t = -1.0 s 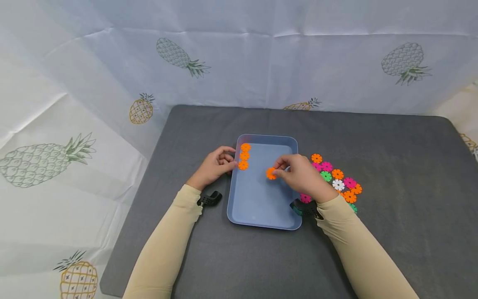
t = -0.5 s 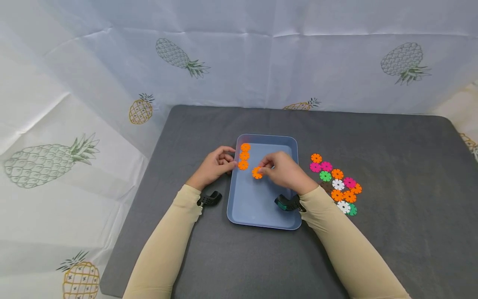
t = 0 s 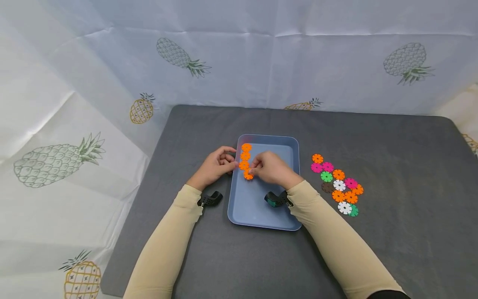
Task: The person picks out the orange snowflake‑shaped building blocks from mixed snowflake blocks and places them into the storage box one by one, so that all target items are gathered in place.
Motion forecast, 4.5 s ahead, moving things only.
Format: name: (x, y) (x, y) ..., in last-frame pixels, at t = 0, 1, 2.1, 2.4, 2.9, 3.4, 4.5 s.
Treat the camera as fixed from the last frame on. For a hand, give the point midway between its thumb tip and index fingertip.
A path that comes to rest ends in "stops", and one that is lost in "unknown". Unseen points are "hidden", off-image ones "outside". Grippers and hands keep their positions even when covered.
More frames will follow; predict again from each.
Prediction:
right hand: (252, 173) (246, 177) (247, 174) (247, 172) (247, 177) (261, 180) (304, 201)

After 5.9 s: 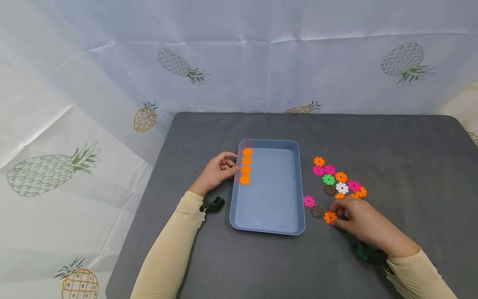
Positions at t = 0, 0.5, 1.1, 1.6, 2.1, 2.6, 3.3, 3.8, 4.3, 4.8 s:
orange snowflake block: (330, 218) (327, 217) (313, 195) (293, 186) (276, 181) (259, 182) (246, 191) (246, 194) (244, 192) (243, 191)
right hand: (333, 222) (332, 220) (319, 197) (296, 187) (278, 181) (260, 183) (247, 192) stops

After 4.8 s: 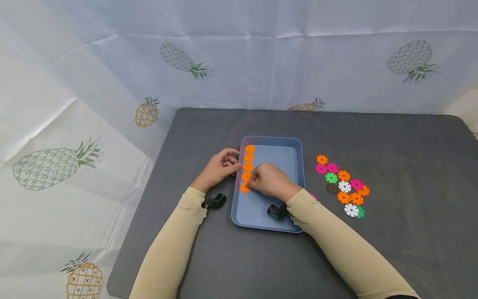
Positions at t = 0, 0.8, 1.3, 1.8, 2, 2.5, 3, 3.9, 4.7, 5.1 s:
orange snowflake block: (322, 159) (322, 159) (322, 159) (321, 160) (321, 160) (321, 160) (322, 159) (319, 156) (301, 154) (286, 158)
right hand: (250, 189) (257, 186) (280, 173) (309, 155) (316, 154) (321, 157) (324, 159) (321, 157) (307, 155) (291, 160)

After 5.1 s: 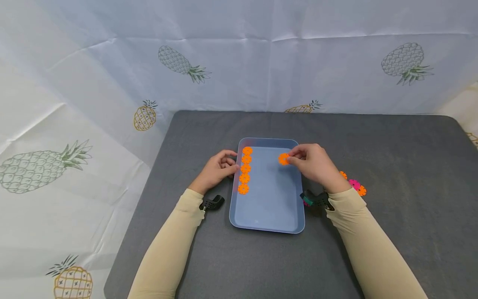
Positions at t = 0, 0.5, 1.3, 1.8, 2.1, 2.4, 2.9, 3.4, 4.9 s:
orange snowflake block: (285, 159) (269, 168) (248, 185) (246, 195) (246, 199) stops
right hand: (289, 160) (273, 170) (251, 184) (250, 194) (249, 198) (248, 198) (248, 198) (247, 197) (299, 178)

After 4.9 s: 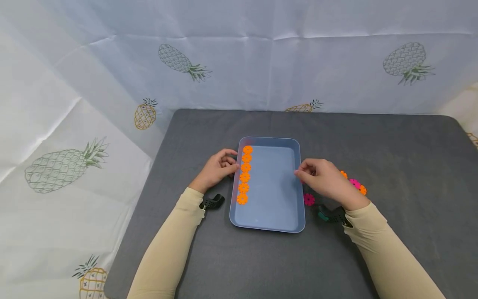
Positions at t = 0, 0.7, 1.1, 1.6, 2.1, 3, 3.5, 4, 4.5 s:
orange snowflake block: (344, 174) (344, 174) (342, 175) (341, 175) (342, 176) (330, 176) (319, 175) (307, 173) (291, 177)
right hand: (299, 178) (324, 178) (336, 178) (346, 176) (344, 178) (336, 176) (325, 177) (312, 176) (297, 179)

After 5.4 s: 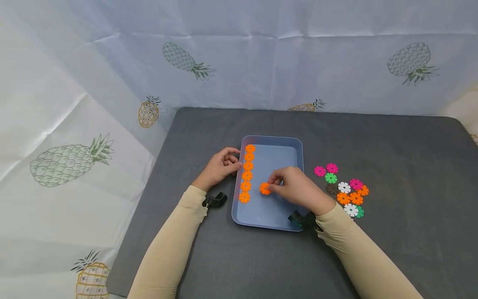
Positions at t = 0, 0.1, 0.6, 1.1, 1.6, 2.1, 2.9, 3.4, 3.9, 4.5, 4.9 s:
orange snowflake block: (266, 189) (263, 189) (252, 201) (247, 208) stops
right hand: (269, 191) (266, 192) (255, 202) (251, 209) (251, 209) (251, 210) (249, 209) (249, 210) (263, 202) (284, 195) (300, 192)

